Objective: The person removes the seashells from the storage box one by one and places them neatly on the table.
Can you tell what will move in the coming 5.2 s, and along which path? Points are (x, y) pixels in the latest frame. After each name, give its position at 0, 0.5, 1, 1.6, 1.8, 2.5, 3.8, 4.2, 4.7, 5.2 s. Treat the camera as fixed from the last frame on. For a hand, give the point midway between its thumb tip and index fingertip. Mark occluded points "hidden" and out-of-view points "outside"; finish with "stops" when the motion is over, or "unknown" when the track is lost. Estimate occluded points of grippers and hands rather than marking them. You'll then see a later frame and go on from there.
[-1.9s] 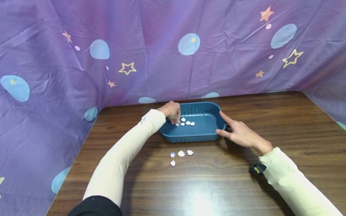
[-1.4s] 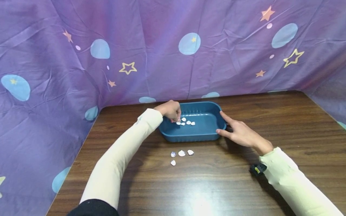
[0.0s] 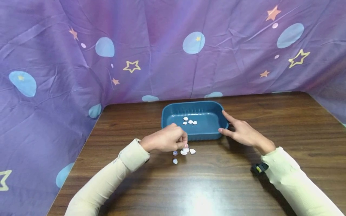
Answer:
white seashell: (186, 150) (184, 161) stops
left hand: (191, 146) (189, 157) (190, 159) (190, 128) (191, 123) (189, 116) (190, 117) (190, 117) (191, 115) (191, 114)

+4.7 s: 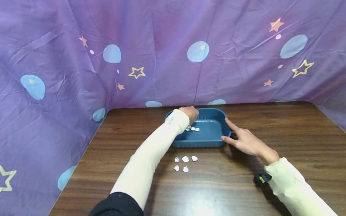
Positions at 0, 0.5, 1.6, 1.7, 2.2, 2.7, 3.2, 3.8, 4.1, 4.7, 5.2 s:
white seashell: (189, 127) (189, 125) (192, 131) (193, 134) (195, 151) (195, 164) stops
left hand: (193, 121) (193, 120) (195, 128) (196, 131) (197, 147) (198, 159) (198, 161) (202, 157) (201, 138) (188, 125) (191, 125)

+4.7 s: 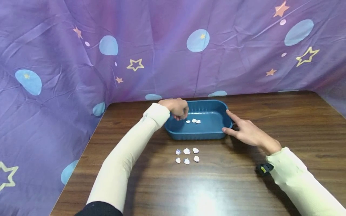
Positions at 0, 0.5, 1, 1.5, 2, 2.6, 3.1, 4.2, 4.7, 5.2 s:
small white seashell: (188, 122) (188, 122) (189, 122) (187, 114) hidden hidden (198, 127) (202, 149) (204, 152) (206, 151)
left hand: (189, 118) (191, 118) (194, 120) (189, 118) (191, 115) (197, 119) (202, 126) (206, 147) (207, 150) (209, 148)

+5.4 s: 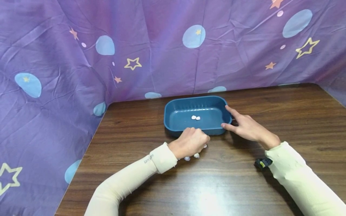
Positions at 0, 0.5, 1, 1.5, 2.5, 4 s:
white seashell: (194, 117) (194, 117) (194, 117) (194, 117) (194, 119) (199, 139)
left hand: (208, 143) (207, 139) (201, 115) (201, 107) (198, 116) (206, 137)

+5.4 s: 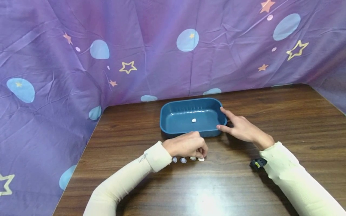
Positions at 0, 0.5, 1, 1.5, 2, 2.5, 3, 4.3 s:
white seashell: (194, 121) (194, 121) (194, 121) (194, 121) (194, 120) (194, 121) hidden (205, 148)
left hand: (208, 158) (207, 143) (199, 116) (197, 115) (200, 120) (201, 118) (203, 121) (212, 146)

